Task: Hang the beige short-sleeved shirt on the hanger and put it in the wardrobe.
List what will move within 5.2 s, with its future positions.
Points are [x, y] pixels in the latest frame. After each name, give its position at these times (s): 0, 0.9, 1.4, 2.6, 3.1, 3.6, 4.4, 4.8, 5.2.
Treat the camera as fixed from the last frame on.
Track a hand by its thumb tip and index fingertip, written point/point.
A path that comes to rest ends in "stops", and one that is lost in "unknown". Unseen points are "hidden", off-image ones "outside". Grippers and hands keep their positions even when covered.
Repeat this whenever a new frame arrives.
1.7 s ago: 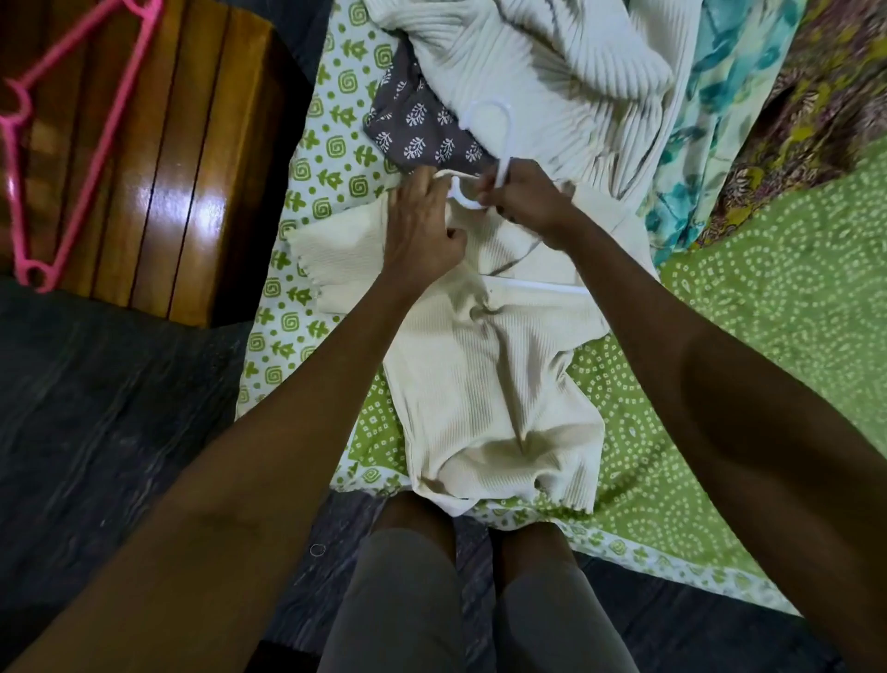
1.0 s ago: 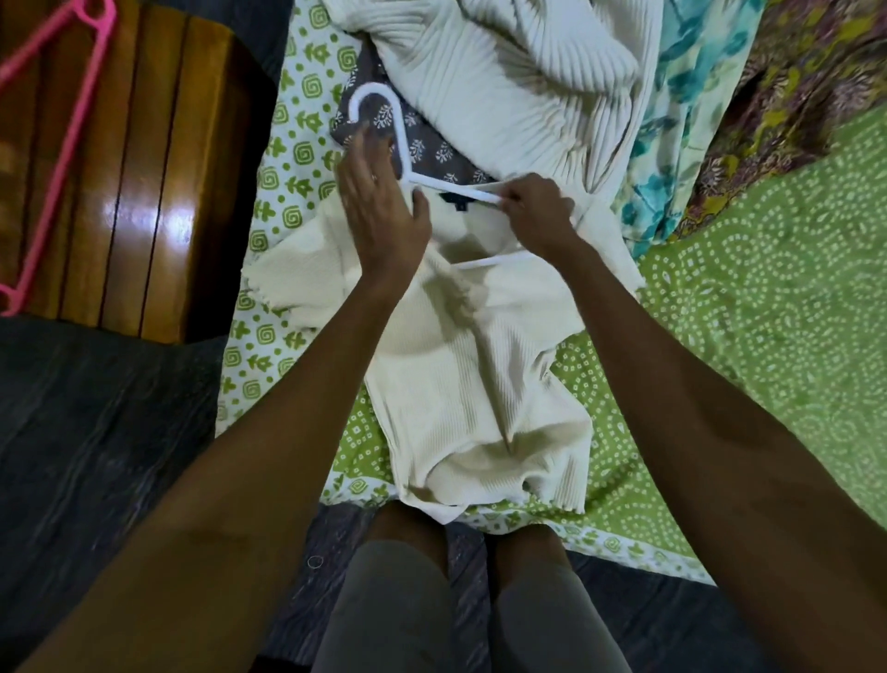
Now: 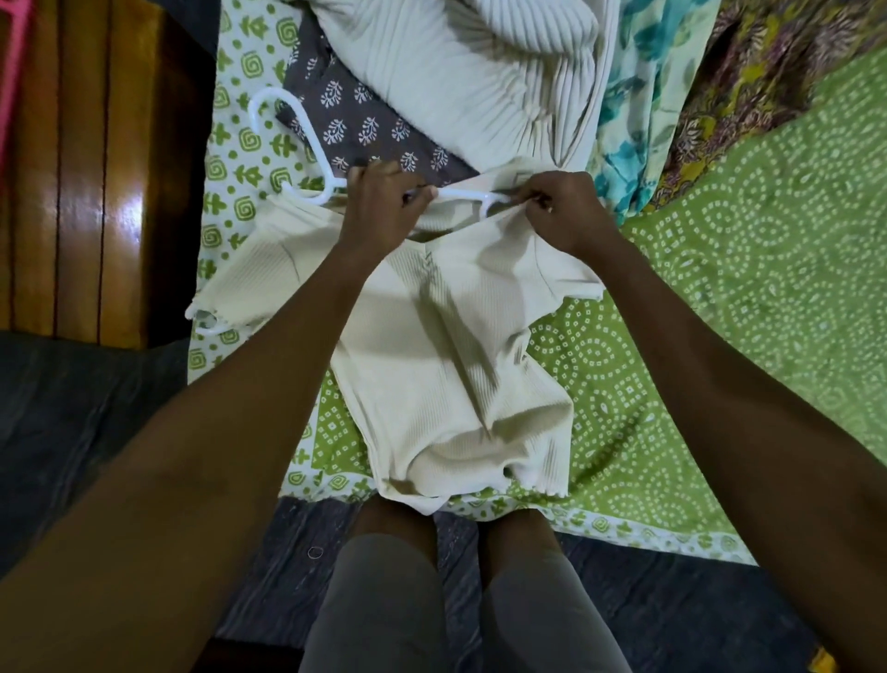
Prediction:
beige short-sleeved shirt: [443, 333] [440, 338] [434, 336] [488, 488] outside hidden hidden hidden hidden
white plastic hanger: [334, 186] [385, 196] [401, 192] [551, 270] hidden hidden hidden hidden hidden
left hand: [430, 182]/[420, 183] [392, 194]/[384, 189] [402, 185]/[389, 184] [396, 274]/[406, 192] unknown
right hand: [534, 204]/[522, 203] [484, 197]/[477, 187] [491, 164]/[491, 155] [568, 273]/[634, 321] unknown

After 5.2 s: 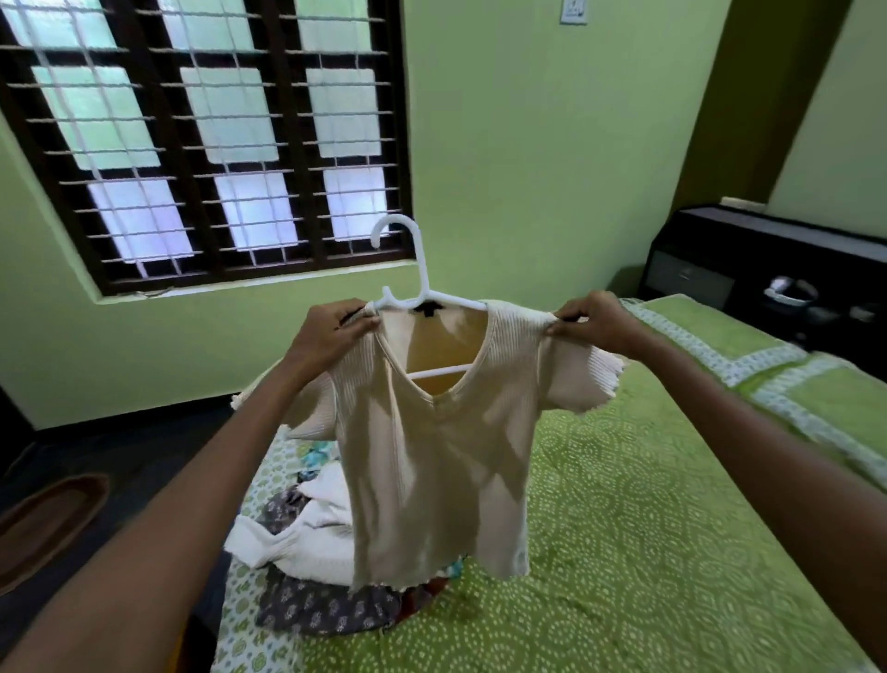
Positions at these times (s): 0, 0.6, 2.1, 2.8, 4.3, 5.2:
beige short-sleeved shirt: [437, 444] [630, 479] outside hidden hidden hidden
white plastic hanger: [423, 297] [642, 317] outside hidden hidden hidden
left hand: [377, 321]/[370, 327] [583, 330]/[579, 330] outside unknown
right hand: [552, 334]/[555, 332] [780, 372]/[799, 390] unknown

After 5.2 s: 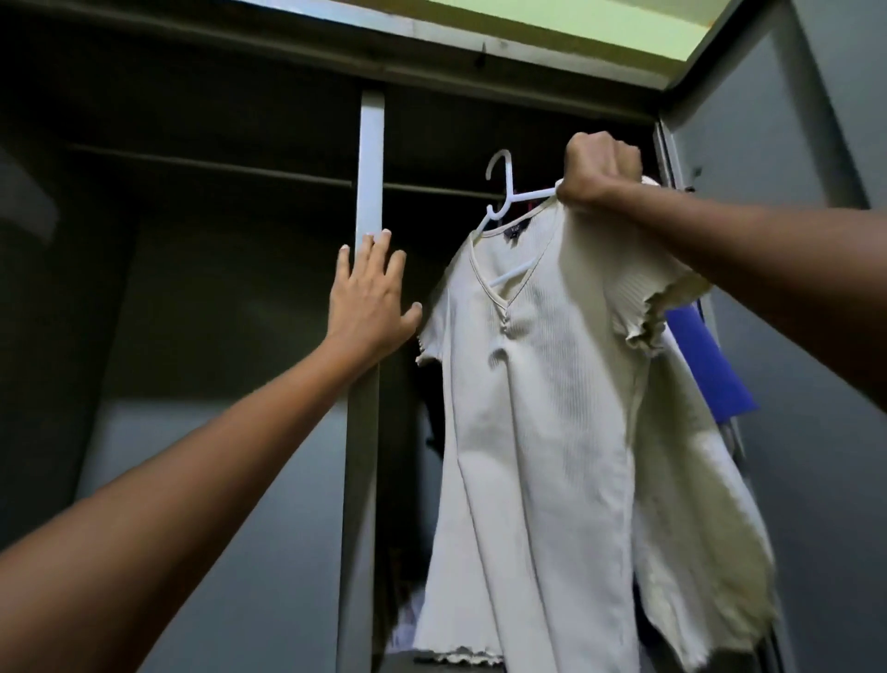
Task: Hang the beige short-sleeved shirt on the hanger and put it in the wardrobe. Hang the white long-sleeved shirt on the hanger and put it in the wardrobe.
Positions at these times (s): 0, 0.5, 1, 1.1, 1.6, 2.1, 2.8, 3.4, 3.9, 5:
beige short-sleeved shirt: [541, 430] [469, 387] [479, 394] [485, 397] [489, 401] [489, 408] [489, 408] hidden hidden hidden
white plastic hanger: [507, 203] [478, 215] [496, 233] [496, 234] [495, 235] [496, 223] hidden hidden hidden hidden
left hand: [417, 297]/[398, 240] [412, 300]/[400, 237] [396, 295]/[399, 239] [393, 294]/[398, 239] [384, 300]/[395, 245] [439, 392]/[426, 336] outside unknown
right hand: [573, 185]/[573, 175] [526, 212]/[518, 207] [528, 226]/[527, 215] [527, 227]/[529, 216] [514, 245]/[521, 223] [495, 309]/[500, 327] outside unknown

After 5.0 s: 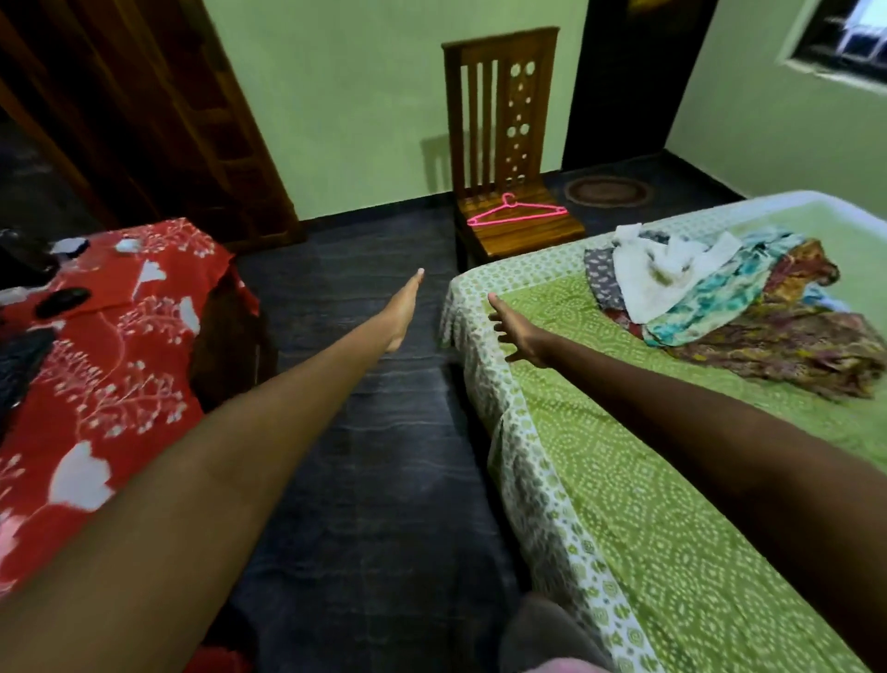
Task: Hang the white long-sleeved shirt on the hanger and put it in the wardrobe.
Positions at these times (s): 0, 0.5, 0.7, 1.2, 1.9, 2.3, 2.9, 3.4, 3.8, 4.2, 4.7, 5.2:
white long-sleeved ribbed shirt: [663, 272] [663, 272] [663, 272] [663, 272] [663, 272] [655, 281] [633, 264] [597, 253] [576, 234] [539, 266] [542, 298] [557, 325]
left hand: [427, 264]/[417, 279] [489, 189]/[485, 211] [514, 173]/[508, 196] [580, 189]/[576, 208] [611, 253]/[610, 255] [637, 263]/[652, 253] [583, 249]/[590, 251] [564, 222]/[565, 223] [561, 196]/[555, 208] [547, 206]/[541, 197] [525, 234]/[522, 235] [557, 227]/[560, 229]
right hand: [491, 290]/[490, 308] [564, 214]/[565, 235] [582, 206]/[582, 228] [595, 215]/[601, 234] [634, 274]/[641, 283] [627, 298]/[651, 307] [624, 274]/[638, 278] [609, 251]/[621, 254] [599, 211]/[602, 218] [590, 236]/[593, 233] [574, 269]/[586, 281] [612, 263]/[623, 265]

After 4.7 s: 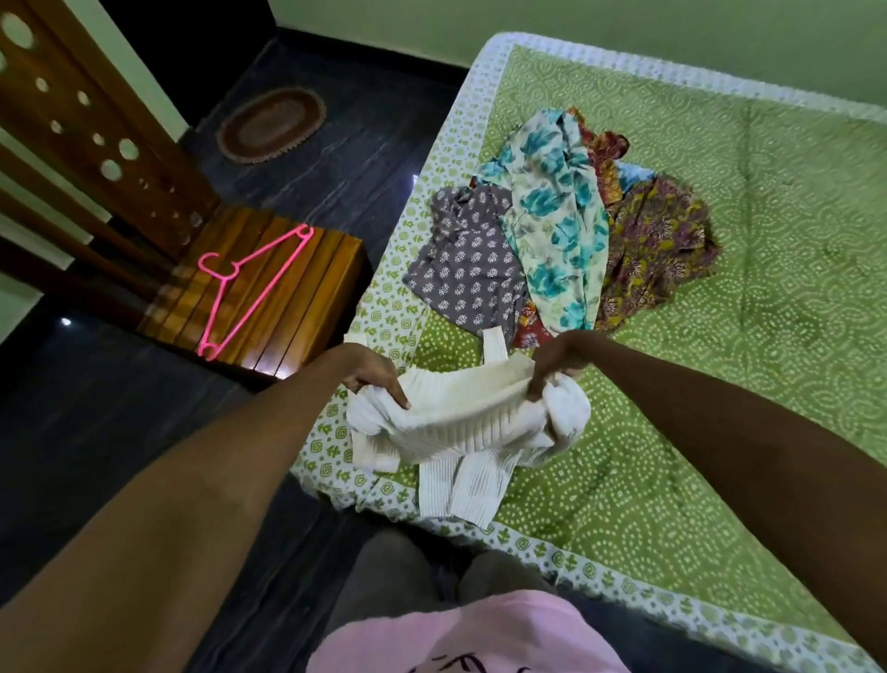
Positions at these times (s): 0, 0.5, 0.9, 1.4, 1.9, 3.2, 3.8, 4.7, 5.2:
white long-sleeved ribbed shirt: [464, 423] [468, 401] [472, 418] [472, 418] [472, 418] [472, 418] [468, 400] stops
pink plastic hanger: [247, 287] [247, 287] [247, 287] [248, 281] [294, 316] [519, 362] [552, 330] [546, 311] [549, 314]
left hand: [407, 408]/[396, 406] [386, 313]/[385, 305] [295, 329]/[294, 322] [225, 317]/[206, 306] [251, 333]/[247, 335] [444, 349]/[440, 340] [419, 317]/[429, 311] [439, 307]/[447, 311] [436, 325]/[446, 310]
right hand: [530, 409]/[540, 397] [499, 313]/[505, 300] [357, 324]/[357, 318] [281, 304]/[264, 283] [318, 334]/[303, 326] [533, 348]/[527, 352] [567, 324]/[562, 320] [560, 294]/[552, 292] [551, 289]/[552, 302]

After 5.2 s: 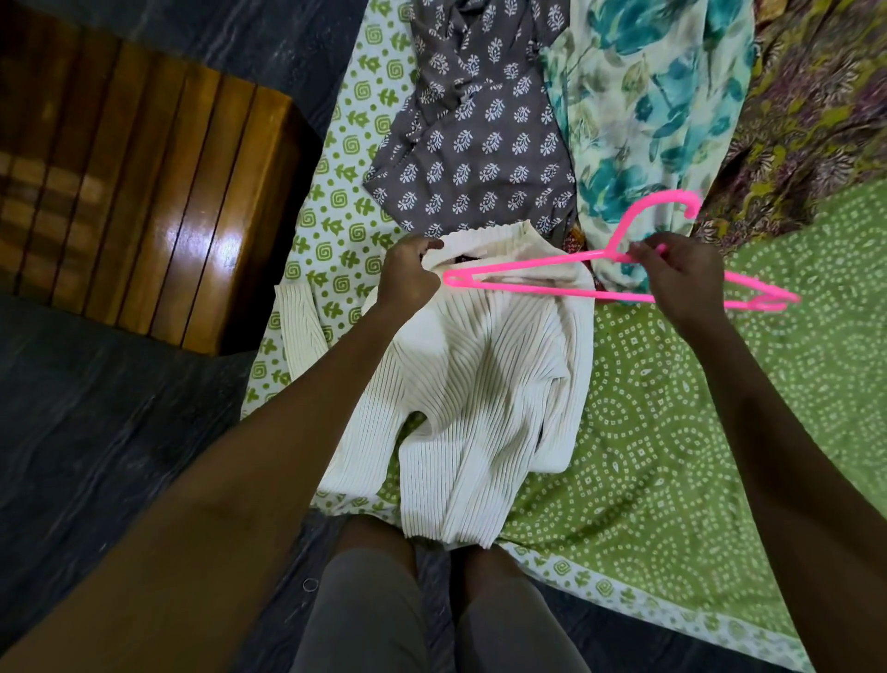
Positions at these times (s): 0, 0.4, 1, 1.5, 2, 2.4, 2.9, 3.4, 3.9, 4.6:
pink plastic hanger: [617, 273] [571, 216] [513, 204] [475, 237] [448, 244] [438, 236] [444, 249] [435, 246] [407, 226] [417, 243]
left hand: [420, 279]/[437, 248] [425, 268]/[436, 235] [426, 241]/[451, 202] [427, 241]/[445, 213] [428, 254]/[428, 266] [411, 246]/[420, 240] [499, 206]/[483, 202] [485, 212]/[471, 215] [506, 180]/[512, 174] [512, 224]/[523, 224]
right hand: [634, 239]/[627, 252] [573, 177]/[578, 184] [493, 168]/[497, 173] [458, 215]/[460, 218] [440, 223]/[444, 229] [528, 222]/[528, 222] [480, 230]/[485, 221] [580, 254]/[583, 237] [494, 240]/[508, 254] [582, 253]/[571, 249]

